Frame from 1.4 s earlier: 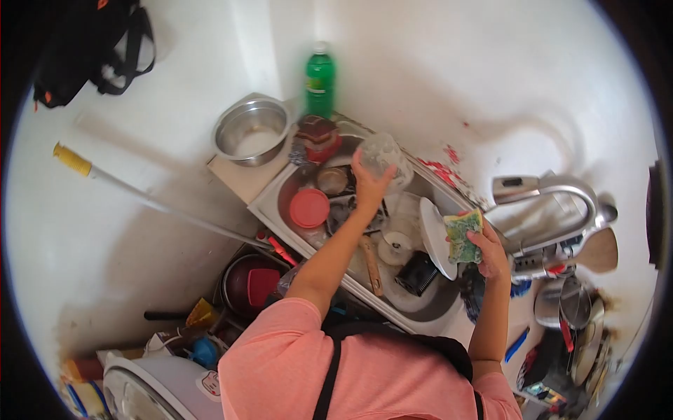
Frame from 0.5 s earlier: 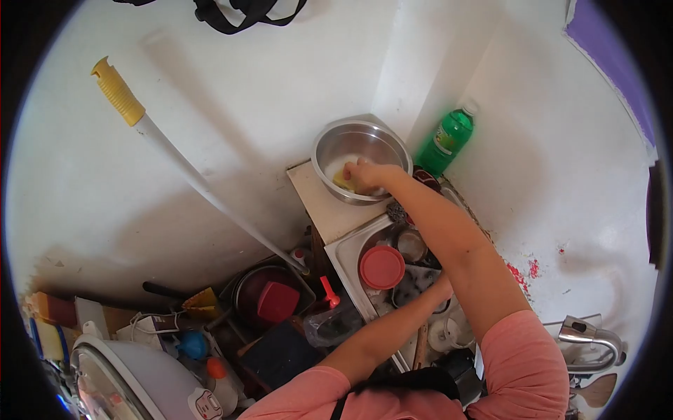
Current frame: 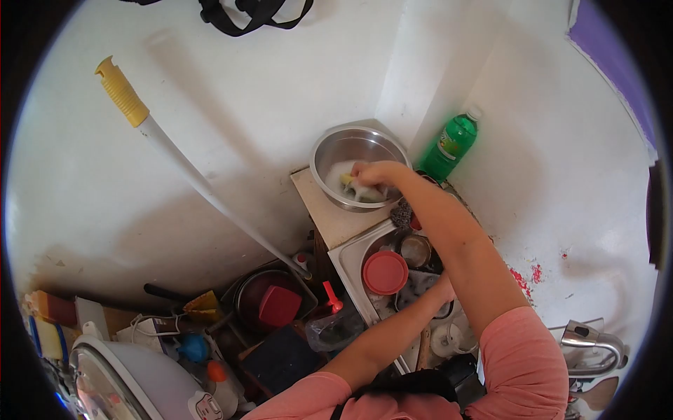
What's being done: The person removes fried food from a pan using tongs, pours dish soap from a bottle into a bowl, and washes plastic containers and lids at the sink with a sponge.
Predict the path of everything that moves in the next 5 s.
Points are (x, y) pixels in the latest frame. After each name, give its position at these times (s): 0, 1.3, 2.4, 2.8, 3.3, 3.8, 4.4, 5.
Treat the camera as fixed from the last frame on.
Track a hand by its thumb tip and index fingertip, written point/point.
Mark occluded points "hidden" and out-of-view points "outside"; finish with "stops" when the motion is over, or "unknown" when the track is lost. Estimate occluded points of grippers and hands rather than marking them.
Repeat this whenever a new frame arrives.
clear plastic container: hidden (494, 268) (490, 275) (486, 269) (494, 278) (492, 279) (469, 279) (469, 286)
yellow and green sponge: (357, 186) (476, 248) (481, 266) (476, 299) (498, 287) (503, 297) (502, 273) (500, 270)
left hand: (464, 255)/(477, 255) (476, 260)/(494, 264) (478, 255)/(492, 261) (473, 254)/(489, 257) (484, 264)/(491, 262) (482, 263)/(494, 264) (460, 238)/(465, 249) (461, 243)/(457, 264)
right hand: (353, 187)/(353, 176) (468, 258)/(474, 241) (465, 264)/(476, 249) (483, 297)/(483, 273) (505, 290)/(507, 271) (517, 291)/(512, 276) (500, 281)/(497, 276) (485, 261)/(488, 250)

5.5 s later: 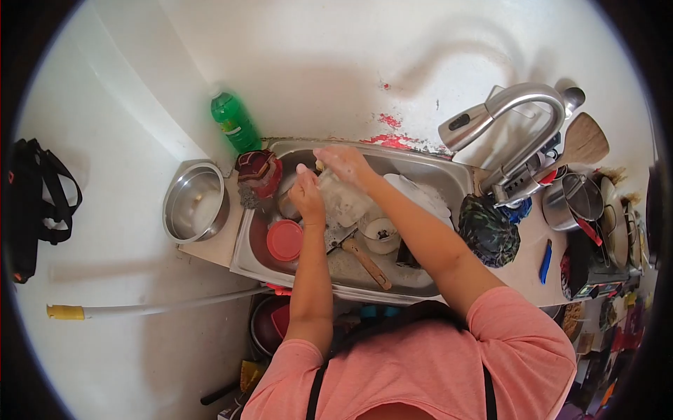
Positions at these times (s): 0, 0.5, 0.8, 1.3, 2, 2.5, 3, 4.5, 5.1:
clear plastic container: (342, 195) (353, 182) (363, 197) (362, 160) (365, 180) (360, 163) (371, 178) hidden (410, 209)
yellow and green sponge: (320, 165) hidden hidden hidden hidden hidden (365, 127) (412, 183) (279, 178)
round pink plastic lid: (285, 240) (285, 240) (285, 240) (285, 240) (285, 240) (285, 240) (285, 240) (297, 243) (319, 229)
left hand: (300, 168)/(317, 178) (294, 152)/(313, 170) (326, 148)/(338, 163) (316, 165)/(335, 148) (355, 166)/(359, 157) (334, 168)/(348, 154) (343, 170)/(353, 161) (284, 232)/(279, 225) (308, 210)/(303, 209)
right hand: (316, 161)/(323, 168) (357, 129)/(352, 143) (344, 155)/(354, 158) (378, 148)/(361, 141) (362, 152)/(358, 143) (389, 141)/(378, 134) (378, 149)/(367, 134) (418, 175)/(413, 156) (262, 170)/(258, 160)

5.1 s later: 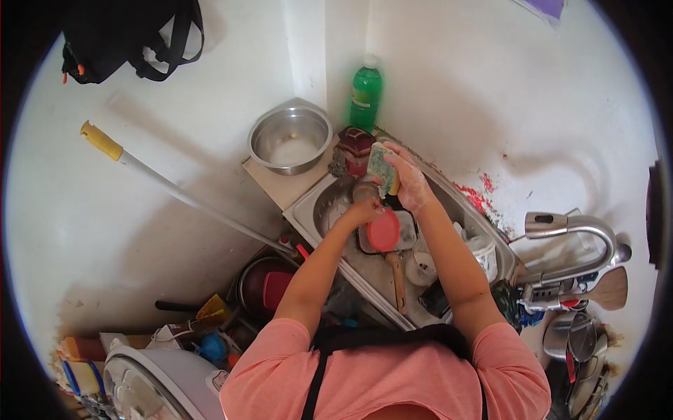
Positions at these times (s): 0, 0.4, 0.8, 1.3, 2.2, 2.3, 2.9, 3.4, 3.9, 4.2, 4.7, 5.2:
yellow and green sponge: (383, 168) (310, 141) (280, 153) stops
green dish soap bottle: (365, 97) (365, 97) (365, 99) (383, 102) (343, 177) (339, 180) (339, 182) (347, 175) (345, 172) stops
white bottle cap: (371, 61) (371, 61) (370, 60) (385, 58) (368, 61) (372, 92) hidden hidden hidden hidden hidden hidden
dark red plastic pouch: (355, 148) (355, 148) (355, 148) (355, 148) (355, 148) (355, 148) (369, 176) (347, 135) (339, 134) (327, 142) (312, 138) (287, 147)
left hand: (382, 210)/(377, 206) (379, 193)/(374, 188) (360, 187)/(357, 182) (376, 145)/(352, 125) (351, 198)/(324, 159) (348, 198)/(321, 164) (334, 174)/(327, 170) (333, 162)/(336, 161) (325, 159)/(333, 158) (327, 160)/(334, 158) (327, 159)/(333, 156) (325, 155)/(335, 153)
right hand: (387, 154)/(384, 144) (306, 111)/(307, 108) (363, 69)/(370, 59) (373, 61)/(387, 54) (364, 76)/(362, 83) (368, 100)/(367, 106) (375, 179)/(373, 168) (358, 131)/(352, 115) (355, 145)/(352, 131) (347, 150)/(341, 141) (342, 151)/(336, 142) (359, 134)/(355, 133)

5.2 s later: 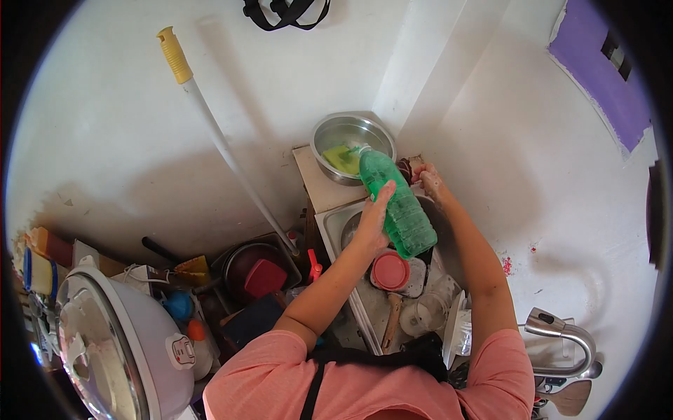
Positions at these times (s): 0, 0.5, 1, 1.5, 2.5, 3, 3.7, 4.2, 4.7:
green dish soap bottle: (396, 203) (398, 198) (400, 197) (401, 199) (405, 200) (405, 199) (408, 220) (415, 231) (421, 230)
white bottle cap: hidden hidden hidden hidden hidden hidden (439, 164) (457, 184) (459, 180)
left hand: (390, 183)/(397, 185) (389, 174)/(402, 178) (389, 172)/(402, 176) (393, 178)/(404, 181) (397, 178)/(408, 182) (394, 175)/(409, 180) (422, 229)/(398, 196) (419, 246)/(414, 207) (424, 243)/(424, 205)
right hand: (419, 174)/(414, 171) (420, 172)/(417, 176) (422, 175)/(417, 173) (419, 181)/(413, 178) (423, 180)/(416, 177) (421, 182)/(415, 177) (443, 166)/(436, 157) (464, 190)/(454, 179) (458, 158)/(460, 172)

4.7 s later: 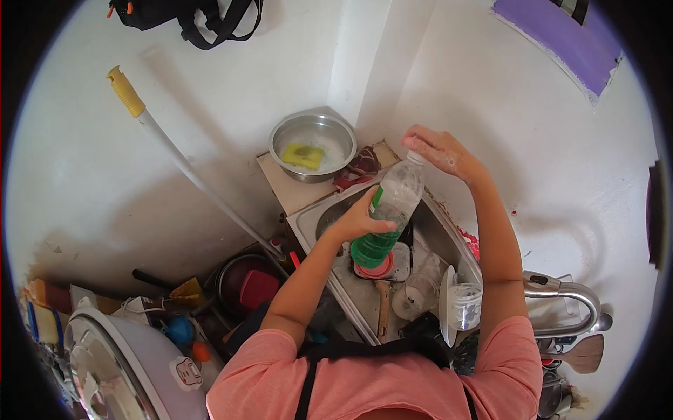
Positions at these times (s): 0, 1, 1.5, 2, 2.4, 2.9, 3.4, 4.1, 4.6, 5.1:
yellow and green sponge: (302, 155) (302, 155) (302, 155) (302, 160) (305, 151) (306, 154) (338, 132) (412, 208) (409, 231) (429, 232)
round pink plastic lid: (374, 265) (374, 265) (375, 259) (378, 262) (388, 249) (393, 244) (391, 223) (397, 231) (425, 232) (437, 243)
green dish soap bottle: (388, 213) (399, 123) (396, 130) stops
white bottle cap: (415, 156) (413, 94) stops
left hand: (393, 226)/(389, 188) (408, 141)/(383, 117) (385, 234)/(382, 227) (383, 244)/(387, 233) (396, 235)/(395, 228) (402, 223)/(399, 216) (385, 207)/(396, 206) (399, 214)/(408, 210) (407, 215)/(411, 201) (424, 231)/(428, 207)
right hand: (409, 135)/(416, 148) (426, 143)/(427, 131) (340, 146)/(337, 142) (300, 157)/(306, 153) (305, 155)/(308, 138) (305, 161)/(301, 156) (342, 130)/(334, 123) (404, 226)/(407, 217) (400, 240)/(408, 228) (435, 235)/(446, 225)

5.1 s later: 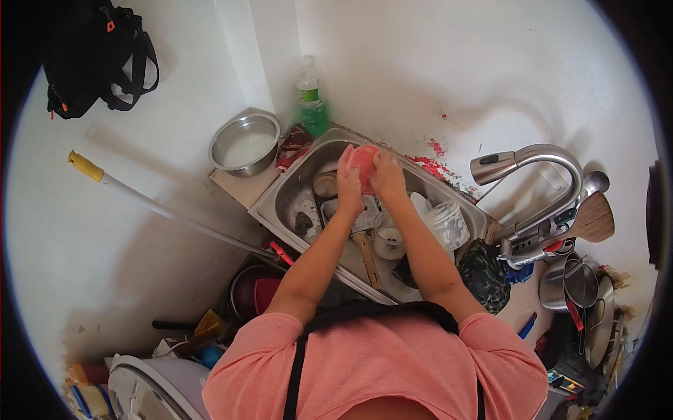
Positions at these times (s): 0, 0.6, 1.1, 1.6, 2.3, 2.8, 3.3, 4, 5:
yellow and green sponge: (368, 168) (390, 160) (389, 164) (392, 161) (368, 148) hidden hidden (391, 142) (393, 150)
round pink plastic lid: (364, 168) (373, 173) (374, 180) (372, 161) (365, 163) (377, 166) (381, 168) (381, 163) (382, 155)
left hand: (359, 168)/(354, 146) (366, 170)/(372, 152) (370, 169)/(378, 158) (362, 155)/(369, 136) (360, 157)/(362, 139) (368, 158)/(367, 140) (375, 159)/(374, 141) (372, 152)/(371, 137) (372, 150)/(371, 141)
right hand: (375, 168)/(380, 154) (390, 162)/(393, 151) (387, 168)/(391, 156) (389, 158)/(390, 154) (371, 154)/(374, 144) (386, 150)/(388, 144) (388, 150)/(395, 140) (390, 144)/(392, 131) (387, 153)/(394, 146)

